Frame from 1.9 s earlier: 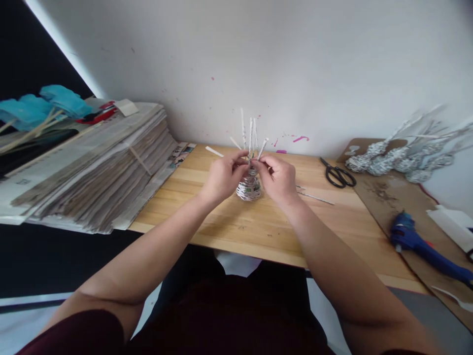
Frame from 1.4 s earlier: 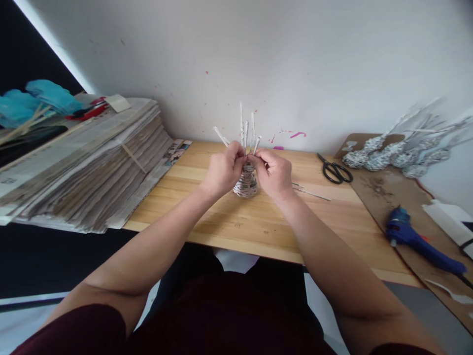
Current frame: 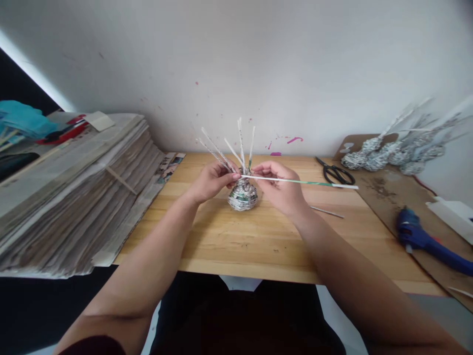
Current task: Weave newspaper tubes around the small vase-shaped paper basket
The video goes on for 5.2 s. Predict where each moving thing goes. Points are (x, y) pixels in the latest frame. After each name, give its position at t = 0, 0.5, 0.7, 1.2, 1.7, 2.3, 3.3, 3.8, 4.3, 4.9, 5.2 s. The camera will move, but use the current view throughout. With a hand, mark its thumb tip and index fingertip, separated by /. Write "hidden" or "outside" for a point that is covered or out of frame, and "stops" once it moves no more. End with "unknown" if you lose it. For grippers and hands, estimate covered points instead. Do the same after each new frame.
left hand: (246, 176)/(239, 176) (249, 180)/(243, 179) (248, 178)/(241, 178) (253, 190)/(249, 185) (254, 189)/(250, 183) (258, 189)/(251, 186) (248, 173)/(239, 175) (251, 181)/(243, 182) (249, 187)/(248, 178) (238, 181)/(243, 168) (240, 182)/(244, 171)
right hand: (252, 177)/(252, 173) (250, 181)/(252, 178) (248, 180)/(251, 178) (255, 175)/(248, 171) (257, 174)/(254, 178) (254, 171)/(261, 173) (250, 176)/(249, 177) (254, 178)/(247, 179) stops

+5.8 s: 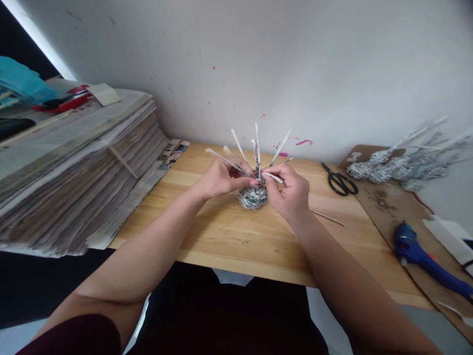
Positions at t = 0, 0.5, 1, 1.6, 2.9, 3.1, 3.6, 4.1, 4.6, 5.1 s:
left hand: (260, 185)/(252, 178) (259, 178)/(255, 176) (261, 176)/(254, 172) (255, 174)/(253, 164) unknown

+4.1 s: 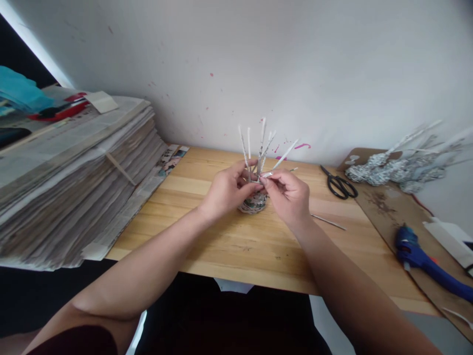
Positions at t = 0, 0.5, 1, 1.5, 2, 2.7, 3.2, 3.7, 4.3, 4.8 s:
left hand: (262, 186)/(258, 165) (262, 185)/(259, 182) (264, 182)/(260, 184) (267, 184)/(259, 185) (263, 184)/(259, 185) (263, 185)/(257, 186) (262, 184)/(257, 187) (256, 179)/(252, 180) (262, 182)/(253, 183) (259, 181)/(252, 184)
right hand: (262, 180)/(262, 180) (261, 179)/(260, 182) (267, 182)/(263, 181) (270, 181)/(265, 185) (273, 183)/(268, 187) (273, 183)/(270, 188) (265, 188)/(264, 180) (258, 188)/(260, 188) (265, 186)/(261, 187) (270, 184)/(260, 186)

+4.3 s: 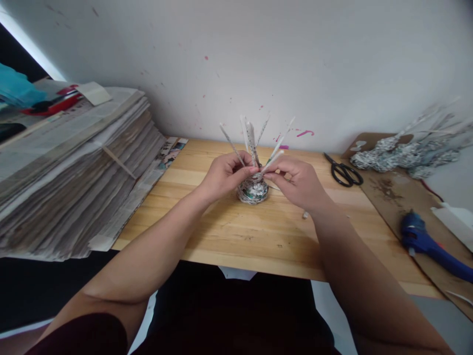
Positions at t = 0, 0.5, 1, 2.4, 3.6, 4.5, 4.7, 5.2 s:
left hand: (261, 171)/(252, 173) (258, 170)/(252, 173) (256, 162)/(254, 150) (252, 168)/(244, 169) (255, 170)/(261, 165) (255, 171)/(256, 154) (254, 171)/(256, 155) (262, 171)/(252, 170)
right hand: (265, 175)/(260, 176) (270, 173)/(260, 176) (260, 175)/(260, 177) (260, 175)/(261, 176) (260, 174)/(257, 175) (261, 172)/(256, 170) (261, 173)/(258, 167) (262, 173)/(266, 171)

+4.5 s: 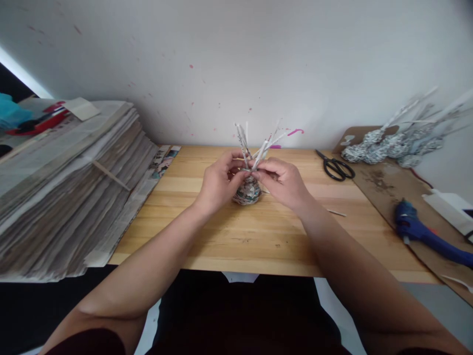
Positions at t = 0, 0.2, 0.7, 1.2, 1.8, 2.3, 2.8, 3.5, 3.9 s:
left hand: (247, 173)/(247, 157) (247, 173)/(247, 157) (254, 173)/(245, 172) (248, 169)/(247, 171) (251, 172)/(249, 170) (257, 167)/(248, 169) (260, 175)/(252, 171) (255, 171)/(241, 167) (257, 178)/(248, 175)
right hand: (253, 173)/(248, 172) (254, 174)/(250, 169) (255, 174)/(259, 172) (258, 172)/(250, 165) (255, 175)/(253, 176) (262, 171)/(253, 173) (264, 170)/(255, 175) (264, 165)/(253, 164) (257, 169)/(258, 175)

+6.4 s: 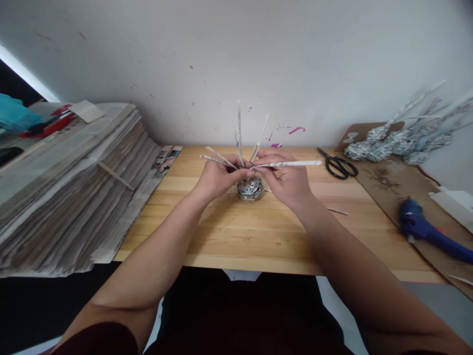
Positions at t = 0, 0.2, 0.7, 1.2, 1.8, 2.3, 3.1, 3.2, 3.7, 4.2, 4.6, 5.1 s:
left hand: (262, 174)/(251, 170) (260, 175)/(249, 172) (255, 171)/(246, 173) (256, 163)/(245, 169) (255, 162)/(246, 167) (226, 136)/(221, 141) (240, 158)/(240, 135) (239, 154)/(231, 128) (245, 177)/(251, 150) (248, 166)/(242, 162) (255, 165)/(241, 173) (254, 166)/(247, 174)
right hand: (258, 166)/(252, 167) (258, 167)/(258, 170) (257, 169)/(253, 173) (255, 168)/(258, 174) (253, 169)/(256, 173) (254, 168)/(256, 173) (249, 169)/(253, 176) (249, 169)/(252, 176) (249, 169)/(251, 175) (247, 170)/(253, 177) stops

